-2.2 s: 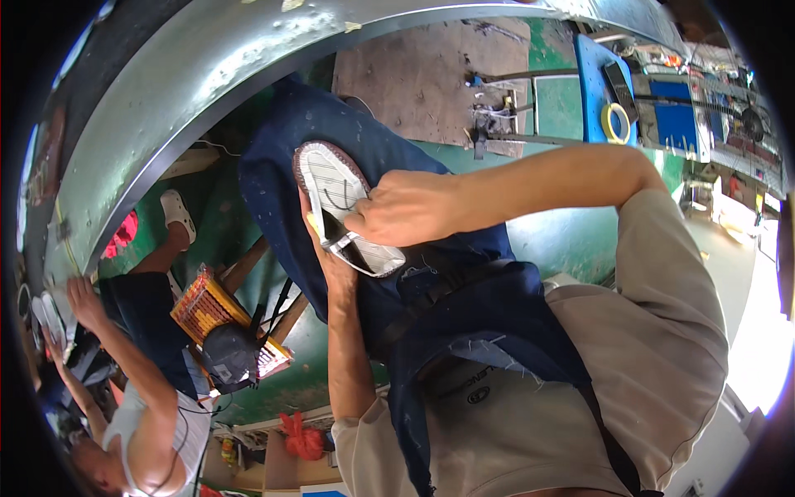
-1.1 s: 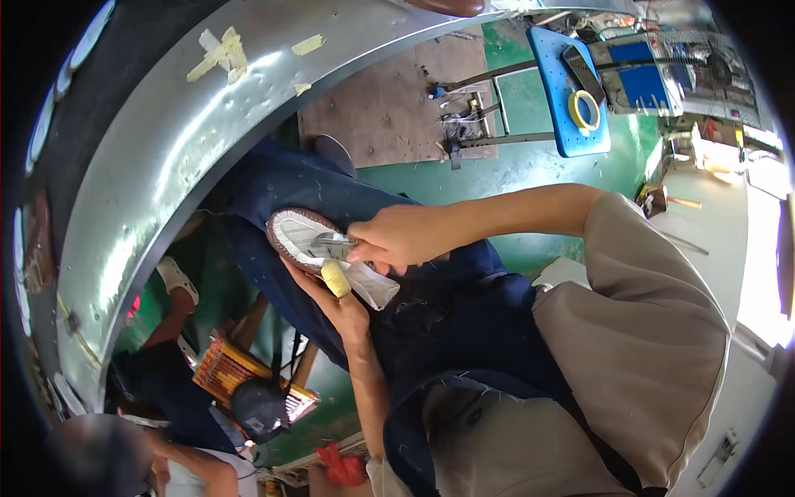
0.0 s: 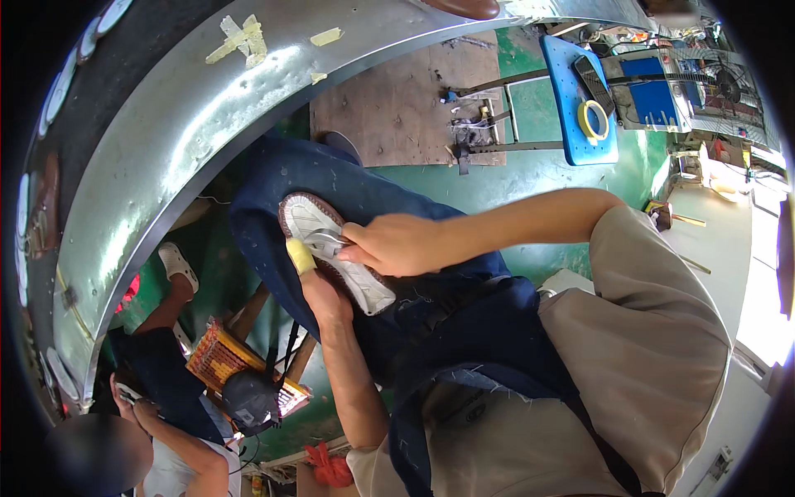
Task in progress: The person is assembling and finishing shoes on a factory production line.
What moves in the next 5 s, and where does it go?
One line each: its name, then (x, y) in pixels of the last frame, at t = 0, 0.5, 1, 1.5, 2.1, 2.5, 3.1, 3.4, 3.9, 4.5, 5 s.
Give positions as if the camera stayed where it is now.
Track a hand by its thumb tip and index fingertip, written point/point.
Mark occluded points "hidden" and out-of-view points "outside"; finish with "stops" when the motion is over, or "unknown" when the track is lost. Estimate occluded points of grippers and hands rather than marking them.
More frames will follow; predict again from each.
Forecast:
metal lasting pliers: (330, 242) (338, 215) (357, 187) (315, 29) stops
brown leather shoe: (333, 252) (335, 261) (320, 262) (296, 266) outside outside outside stops
brown leather shoe: hidden hidden hidden hidden hidden hidden hidden outside (158, 119) (141, 126) (141, 126)
brown leather shoe: hidden hidden hidden hidden hidden hidden hidden hidden outside outside (323, 286)
left hand: (291, 249)/(308, 226) (306, 251)/(285, 234) (284, 263)/(310, 233) (258, 264)/(277, 238) (177, 212)/(150, 190) (179, 152)/(167, 134) (202, 164)/(183, 153) (200, 178)/(135, 186) (199, 165)/(137, 184) (180, 180)/(122, 191) (276, 266)/(283, 241)
right hand: (343, 264)/(357, 246) (352, 229)/(362, 227) (360, 191)/(359, 202) (328, 139)/(313, 120) outside outside outside unknown

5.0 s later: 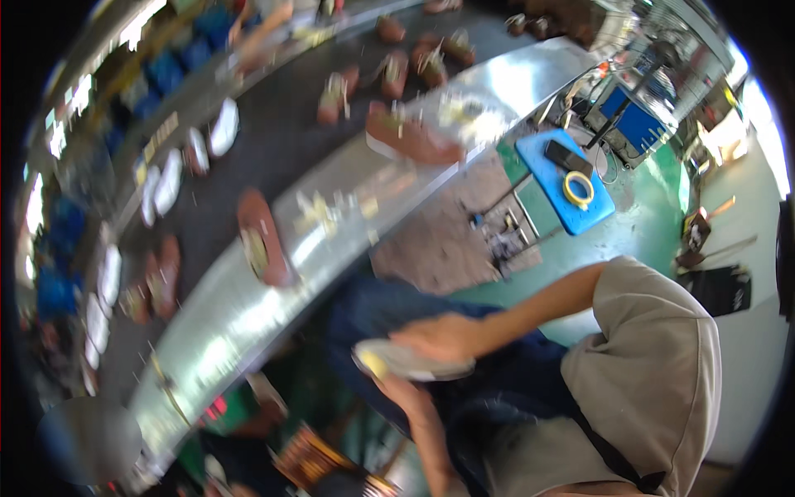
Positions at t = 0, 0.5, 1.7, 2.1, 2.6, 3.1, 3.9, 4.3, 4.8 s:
metal lasting pliers: (366, 199) (366, 199) hidden hidden (364, 213) (349, 329) (386, 345) (391, 339) (372, 328)
brown leather shoe: (412, 360) (414, 370) (402, 340) (399, 356) (383, 344) (389, 353) (392, 360) (397, 354) (398, 356)
left hand: (373, 355)/(376, 340) (361, 374)/(374, 346) (389, 333)/(379, 330) (365, 337)/(370, 322) (360, 340)/(344, 333) (366, 341)/(342, 331) (367, 361)/(347, 345) (363, 344)/(357, 328) (371, 342)/(353, 323)
right hand: (416, 359)/(390, 340) (422, 347)/(399, 337) (445, 356)/(444, 347) (362, 214)/(356, 205) (363, 223)/(366, 209) (363, 326)/(358, 312) (402, 356)/(410, 346) (411, 354)/(418, 342) (395, 341)/(399, 326)

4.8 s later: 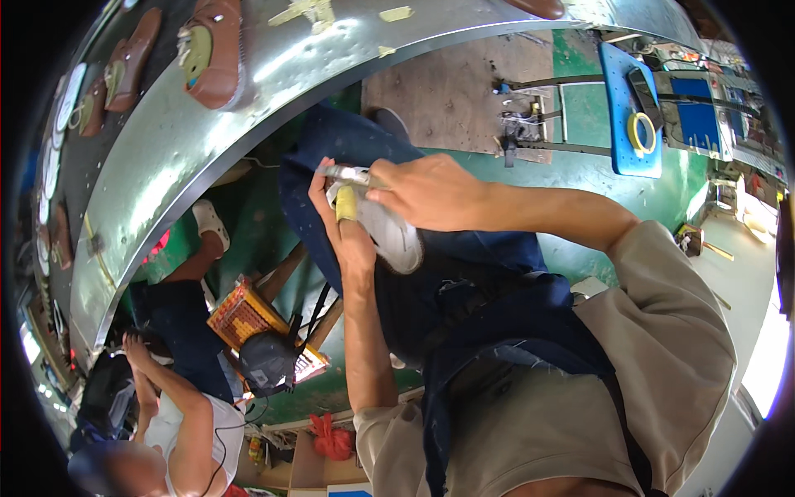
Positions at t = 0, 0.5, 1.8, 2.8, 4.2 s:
metal lasting pliers: (352, 175) (386, 206) (407, 231) (400, 218) (435, 185)
brown leather shoe: (376, 224) (367, 223) (380, 215) (408, 225) (380, 227)
left hand: (342, 192)/(326, 160) (335, 229)/(311, 183) (351, 242)/(342, 217) (362, 253)/(337, 225) (386, 244)/(320, 219)
right hand: (376, 200)/(386, 181) (416, 208)/(417, 192) (445, 228)/(440, 215) (431, 236)/(440, 211) (413, 192)/(428, 189)

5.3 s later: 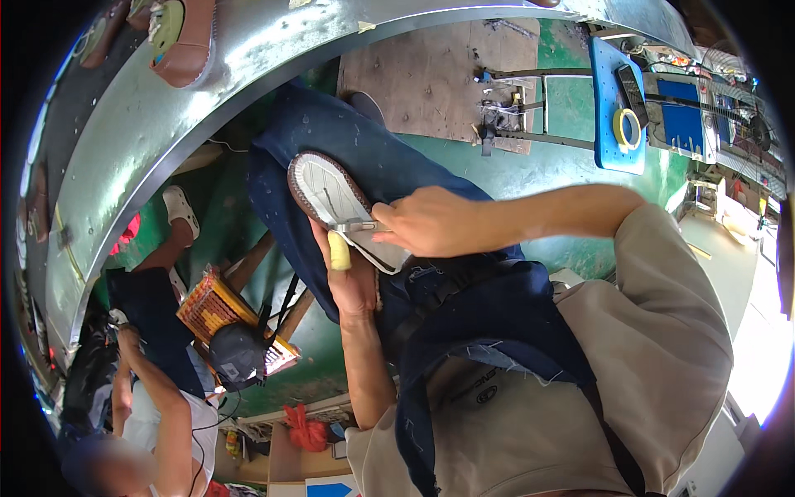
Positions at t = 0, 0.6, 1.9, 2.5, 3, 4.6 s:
metal lasting pliers: (360, 226) (328, 208) (402, 141) outside (367, 257) (289, 159)
brown leather shoe: (184, 40) (184, 40) (184, 40) (187, 39) (324, 173) (332, 216)
brown leather shoe: (344, 211) (348, 212) (267, 92) hidden hidden hidden
left hand: (332, 237)/(313, 209) (362, 226)/(309, 207) (250, 138)/(235, 109) (225, 76)/(163, 71) (378, 253)/(301, 235) (298, 202)/(278, 168)
right hand: (382, 244)/(400, 224) (353, 220)/(366, 194) (369, 80)/(328, 115) outside (389, 218)/(379, 213) (327, 169)/(310, 145)

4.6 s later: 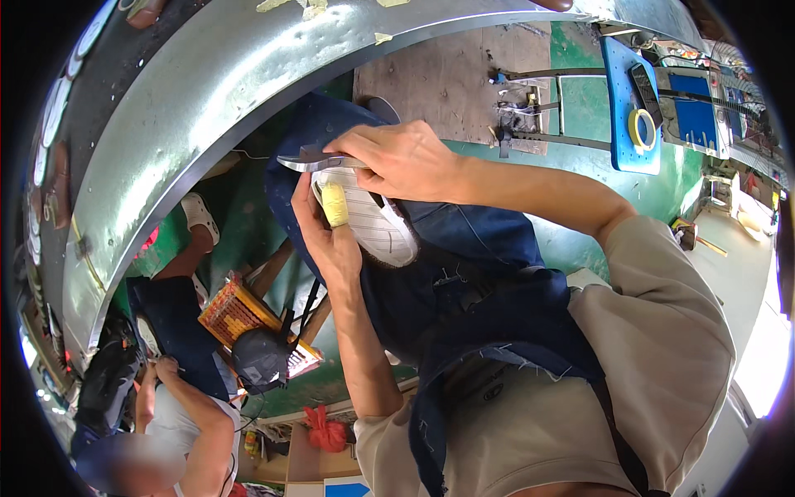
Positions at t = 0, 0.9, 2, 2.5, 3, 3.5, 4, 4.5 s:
metal lasting pliers: (323, 162) (399, 209) (372, 223) (322, 160) (375, 240) (373, 210) (356, 192) (354, 202)
left hand: (330, 204)/(311, 170) (330, 198)/(306, 174) (316, 201)/(311, 168) (331, 209)/(311, 173) (321, 224)/(312, 183) (341, 220)/(321, 192) (360, 211)/(318, 185) (380, 222)/(323, 189)
right hand: (361, 171)/(344, 147) (380, 176)/(368, 208) (395, 239)/(403, 224) (348, 188)/(363, 172) (410, 219)/(406, 205) (395, 232)/(409, 212) (388, 217)/(400, 196) (385, 218)/(396, 196)

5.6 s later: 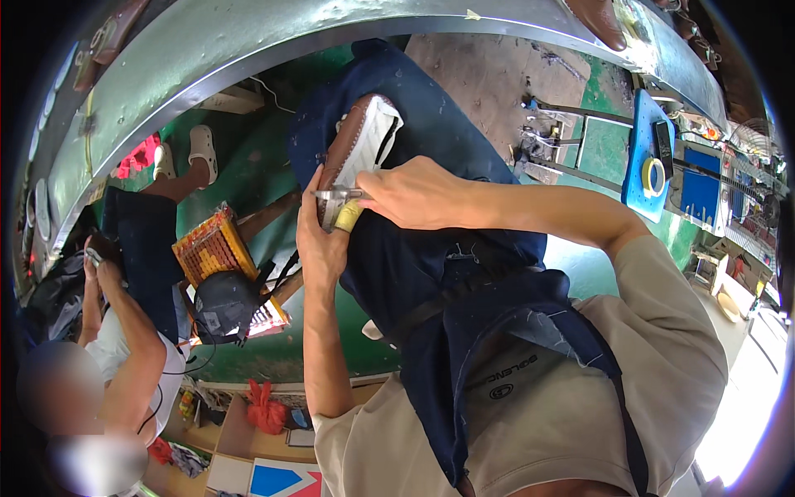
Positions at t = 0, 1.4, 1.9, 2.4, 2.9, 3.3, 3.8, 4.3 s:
metal lasting pliers: (342, 194) (439, 194) (437, 181) (417, 173) (412, 177) (399, 177) (418, 157) (402, 172)
brown leather shoe: (356, 159) (392, 176) (393, 172) (400, 170) (392, 170) (395, 169) (396, 174) (380, 185)
left hand: (354, 205)/(322, 167) (362, 178)/(355, 152) (370, 178)/(352, 151) (376, 177)/(354, 146) (390, 185)/(350, 152) (408, 191)/(352, 152) (383, 174)/(353, 141) (355, 163)/(352, 148)
right hand: (363, 206)/(376, 190) (444, 201)/(449, 220) (446, 200)/(439, 207) (442, 184)/(447, 169) (420, 190)/(440, 185) (420, 185)/(432, 167) (419, 169)/(434, 176) (417, 181)/(416, 184)

